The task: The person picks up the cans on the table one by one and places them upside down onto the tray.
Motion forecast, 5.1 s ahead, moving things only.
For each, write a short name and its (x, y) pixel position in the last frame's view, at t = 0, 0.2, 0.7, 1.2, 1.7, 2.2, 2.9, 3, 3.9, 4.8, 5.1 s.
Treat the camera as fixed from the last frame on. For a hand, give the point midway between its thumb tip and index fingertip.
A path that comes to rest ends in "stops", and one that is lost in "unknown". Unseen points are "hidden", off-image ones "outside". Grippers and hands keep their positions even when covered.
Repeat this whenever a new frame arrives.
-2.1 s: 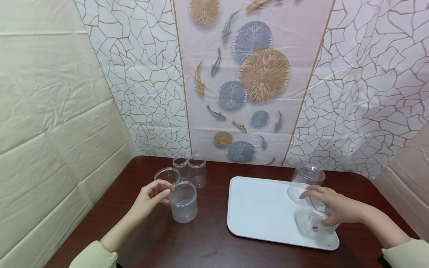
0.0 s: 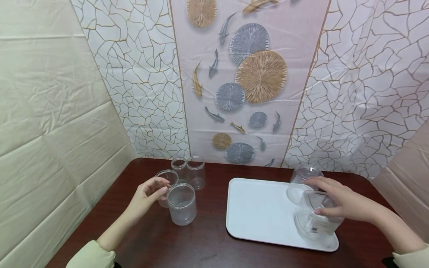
left hand: (173, 185) (176, 184) (181, 178) (186, 166) (197, 159) (204, 156) (208, 158) (208, 159) (211, 157) (207, 170) (206, 171)
right hand: (310, 196) (308, 195) (303, 190) (299, 186) (291, 191) (283, 193) (275, 186) (275, 185) (270, 187) (269, 190) (269, 191)

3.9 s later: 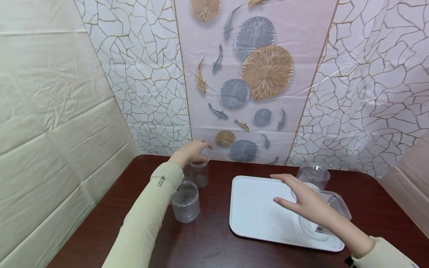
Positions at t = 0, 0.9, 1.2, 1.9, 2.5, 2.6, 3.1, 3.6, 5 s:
tall clear plastic jar: (200, 171) (200, 171) (200, 172) (201, 171) (202, 166) (202, 164) (203, 159) (204, 154) (209, 170)
left hand: (215, 155) (211, 168) (209, 168) (208, 167) (208, 160) (208, 159) (208, 157) (208, 152) (209, 169)
right hand: (275, 186) (274, 190) (274, 190) (274, 191) (275, 190) (275, 190) (276, 189) (279, 189) (286, 182)

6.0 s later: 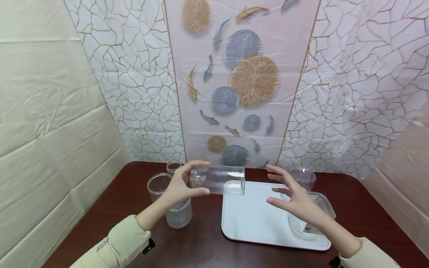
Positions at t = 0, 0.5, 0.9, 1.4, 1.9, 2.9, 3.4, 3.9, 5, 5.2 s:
tall clear plastic jar: (218, 180) (228, 188) (234, 191) (240, 196) (240, 199) (234, 200) (246, 189) (253, 180) (260, 171) (261, 169)
left hand: (214, 177) (224, 184) (230, 187) (235, 194) (233, 199) (222, 201) (212, 203) (204, 204) (188, 201) (188, 202)
right hand: (271, 181) (266, 181) (264, 181) (252, 194) (253, 196) (255, 194) (266, 183) (273, 174) (273, 163) (274, 160)

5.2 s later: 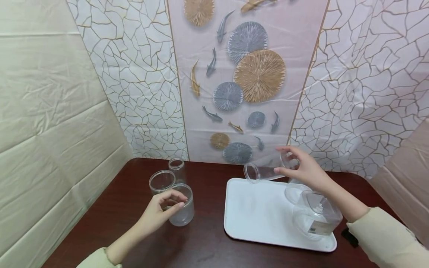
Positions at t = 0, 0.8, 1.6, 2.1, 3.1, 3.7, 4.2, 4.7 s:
tall clear plastic jar: (266, 167) (269, 166) (268, 170) (267, 176) (272, 180) stops
right hand: (279, 159) (274, 156) (268, 162) (266, 167) (269, 173) stops

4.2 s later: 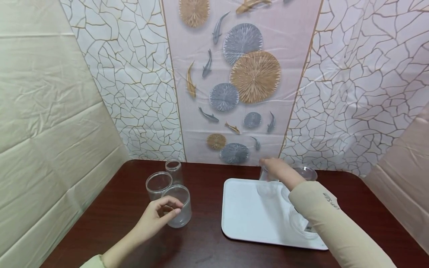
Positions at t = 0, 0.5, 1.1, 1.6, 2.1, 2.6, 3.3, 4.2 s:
left hand: (186, 207) (187, 207) (188, 204) (189, 203) (189, 201) (187, 193) (187, 189) (192, 202)
right hand: (267, 172) (265, 173) (267, 173) (270, 176) (267, 183) (265, 192) (269, 199) (271, 203)

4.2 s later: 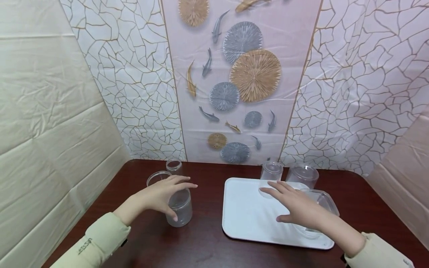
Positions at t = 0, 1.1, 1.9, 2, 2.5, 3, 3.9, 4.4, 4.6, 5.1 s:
wide frosted plastic jar: (178, 205) (178, 205) (179, 206) (179, 206) (180, 206) (183, 202) (194, 181) (196, 174) (195, 171) (192, 160)
left hand: (192, 202) (189, 209) (187, 209) unknown
right hand: (271, 203) (269, 210) (269, 211) (269, 211) (271, 209) (270, 208) (274, 195) (275, 190) (275, 188) (275, 175)

